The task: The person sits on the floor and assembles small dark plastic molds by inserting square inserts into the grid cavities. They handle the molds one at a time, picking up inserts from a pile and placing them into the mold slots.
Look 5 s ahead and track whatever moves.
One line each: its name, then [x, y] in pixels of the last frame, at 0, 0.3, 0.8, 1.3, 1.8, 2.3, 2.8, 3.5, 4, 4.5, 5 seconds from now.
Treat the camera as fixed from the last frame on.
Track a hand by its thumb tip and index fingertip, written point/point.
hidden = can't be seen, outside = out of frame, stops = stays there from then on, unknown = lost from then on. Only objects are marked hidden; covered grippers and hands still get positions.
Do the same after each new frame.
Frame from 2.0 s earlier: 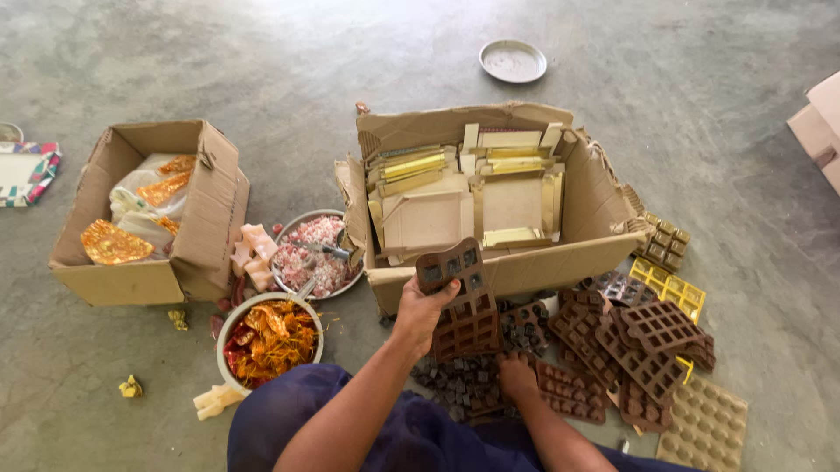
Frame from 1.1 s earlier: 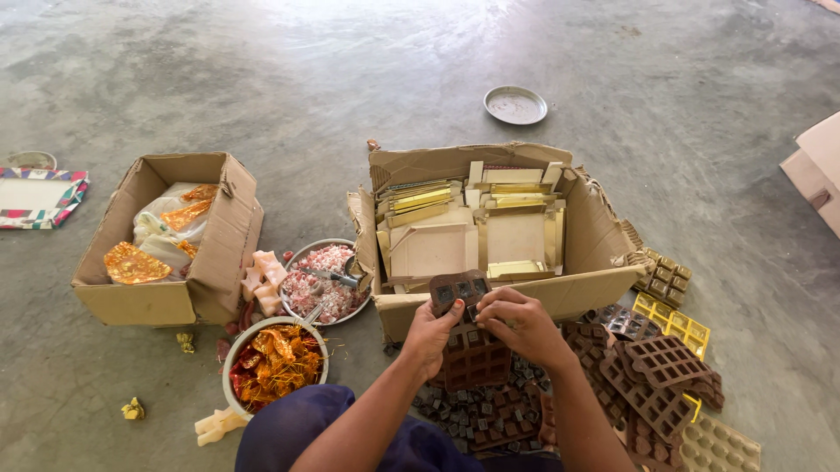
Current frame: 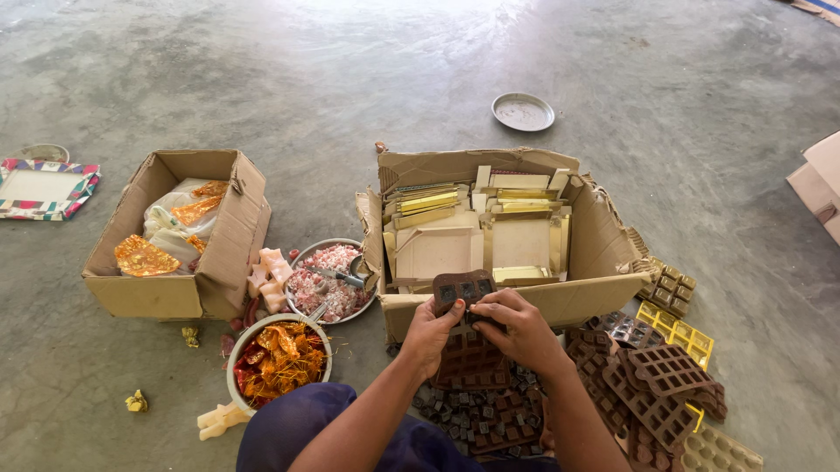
brown silicone grid mold: [469, 324] [468, 323] [454, 309] [458, 309] [462, 314] [472, 311] [468, 307] [466, 303] [464, 315] [463, 311] [455, 310]
small dark square insert: hidden hidden hidden hidden hidden [481, 305] [459, 314] [451, 318] hidden hidden hidden
left hand: [464, 300]/[467, 302] [464, 301]/[466, 299] [455, 304]/[451, 294] [460, 302]/[455, 291] [446, 285]/[455, 287] [445, 286]/[465, 281] [443, 290]/[460, 286] [439, 286]/[457, 283] [430, 288]/[450, 284] [434, 290]/[449, 281] [426, 288]/[437, 279]
right hand: [476, 327]/[473, 307] [474, 325]/[478, 296] [487, 329]/[491, 331] [476, 415]/[482, 402] [501, 357]/[501, 355] [485, 314]/[484, 298] [458, 325]/[468, 311] [453, 332]/[457, 312] [516, 292]/[519, 287] [476, 393]/[479, 381] [480, 406]/[477, 396]

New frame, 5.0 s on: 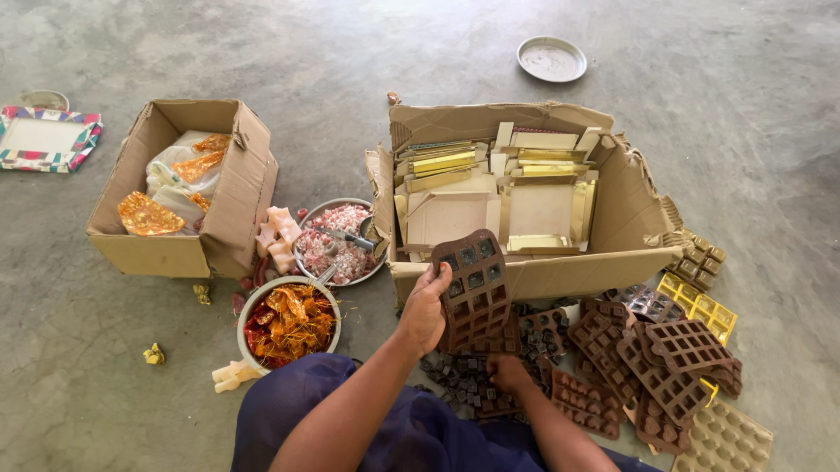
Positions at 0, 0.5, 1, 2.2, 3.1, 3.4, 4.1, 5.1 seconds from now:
brown silicone grid mold: [474, 288] [471, 276] [493, 300] [486, 303] [474, 308] [459, 305] [478, 283] [469, 288]
small dark square insert: hidden [527, 326] [542, 306] hidden hidden hidden hidden hidden
left hand: [445, 264]/[457, 255] [445, 249]/[461, 243] [463, 261]/[478, 261] [479, 273]/[487, 275] [475, 305]/[459, 263] [462, 305]/[453, 265] [462, 264]/[463, 251] [456, 265]/[457, 251]
right hand: [492, 380]/[489, 370] [531, 326]/[526, 313] [550, 306]/[545, 297] [475, 316]/[491, 293] [467, 348]/[465, 334] [465, 366]/[451, 347] [527, 295]/[522, 285] [513, 309]/[479, 302]

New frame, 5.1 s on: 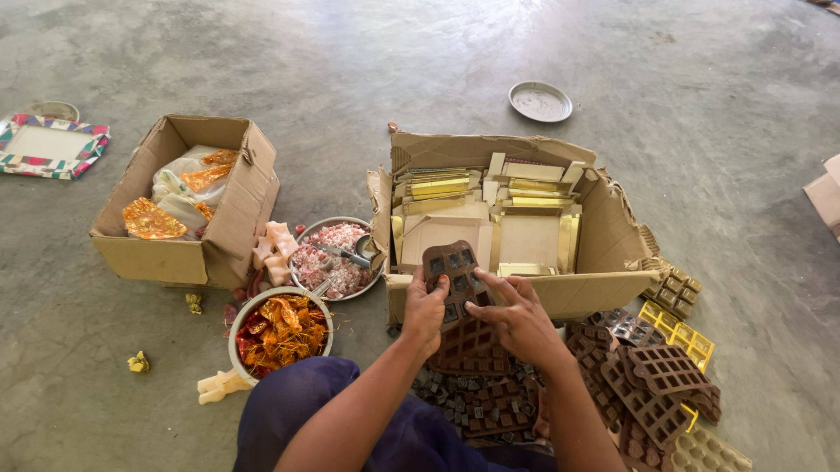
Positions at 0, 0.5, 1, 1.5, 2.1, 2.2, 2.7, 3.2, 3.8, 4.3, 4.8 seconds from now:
brown silicone grid mold: [458, 296] [452, 290] [448, 296] [455, 296] [458, 298] [458, 296] [460, 298] [470, 310] stops
small dark square insert: hidden hidden hidden hidden [502, 290] [487, 296] [482, 299] hidden hidden hidden hidden
left hand: [446, 274]/[448, 262] [436, 273]/[435, 262] [435, 279]/[436, 264] [443, 279]/[445, 266] [442, 273]/[446, 261] [443, 272]/[447, 261] [446, 272]/[451, 259] [452, 275]/[460, 264] [451, 281]/[456, 264] [467, 290]/[451, 263] [466, 286]/[449, 264]
right hand: [499, 318]/[467, 310] [512, 297]/[504, 282] [483, 407]/[474, 390] [476, 418]/[472, 396] [498, 299]/[500, 283] [485, 308]/[488, 289] [487, 302]/[484, 288] [485, 298]/[487, 272] [483, 294]/[479, 273] [497, 291]/[483, 285] [482, 292]/[475, 288]

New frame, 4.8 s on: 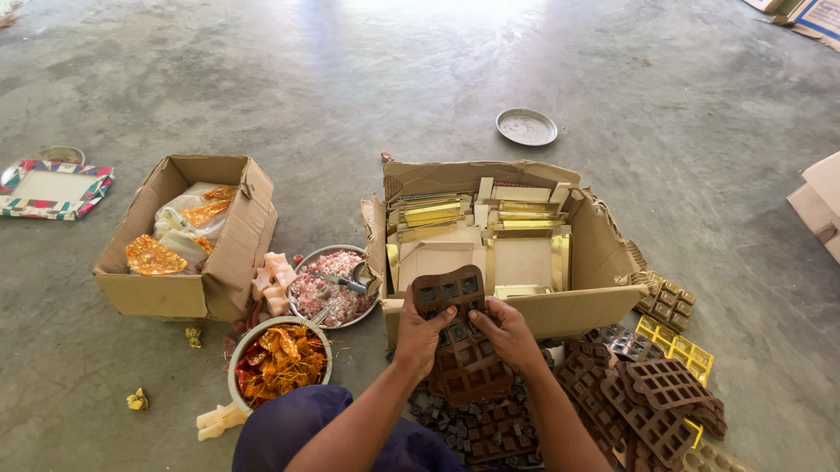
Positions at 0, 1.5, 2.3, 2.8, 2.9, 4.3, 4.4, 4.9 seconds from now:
left hand: [456, 307]/[439, 286] [459, 305]/[451, 286] [464, 310]/[468, 307] [455, 307]/[457, 305] [455, 308]/[458, 306] [433, 295]/[449, 296] [432, 295]/[451, 296] [435, 298]/[455, 299]
right hand: [473, 312]/[466, 309] [489, 319]/[487, 309] [484, 315]/[486, 304] [529, 376]/[524, 358] [520, 385]/[526, 355] [491, 345]/[480, 324] [477, 356]/[469, 331] [454, 360]/[451, 339]

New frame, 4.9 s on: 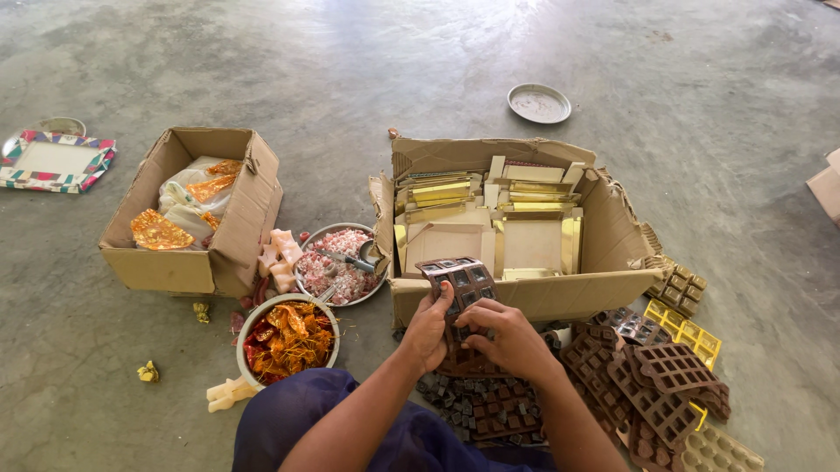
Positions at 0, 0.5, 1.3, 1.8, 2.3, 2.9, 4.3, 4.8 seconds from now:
brown silicone grid mold: [466, 308] [461, 306] [447, 306] [456, 311] [462, 308] [467, 316] [454, 297] [463, 305]
small dark square insert: hidden hidden hidden hidden [506, 330] [497, 316] hidden hidden
left hand: [443, 282]/[462, 284] [432, 280]/[449, 280] [441, 293]/[441, 280] [453, 298]/[453, 285] [455, 294]/[458, 284] [454, 292]/[461, 287] [453, 293]/[448, 275] [458, 297]/[455, 280]
right hand: [462, 345]/[459, 324] [462, 345]/[455, 327] [495, 322]/[482, 307] [514, 402]/[521, 389] [513, 331]/[512, 320] [508, 323]/[503, 307] [507, 287]/[518, 299] [504, 400]/[513, 392]

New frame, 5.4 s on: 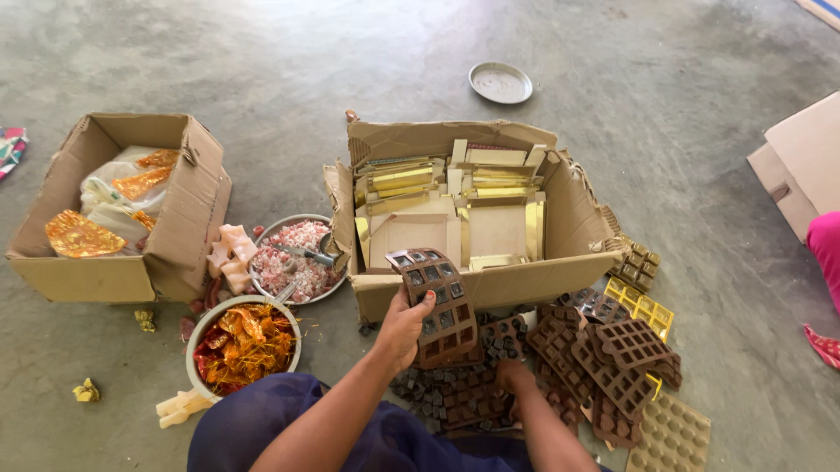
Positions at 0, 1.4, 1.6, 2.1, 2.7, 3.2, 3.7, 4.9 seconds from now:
brown silicone grid mold: [440, 303] [427, 290] stops
small dark square insert: hidden hidden hidden hidden [497, 308] [464, 321] stops
right hand: [494, 388]/[498, 374] [457, 292]/[465, 281] [451, 292]/[461, 280] [495, 363]/[503, 352] [498, 311]/[493, 301] [470, 324]/[466, 312] [468, 326]/[468, 309] [468, 311]/[461, 294]

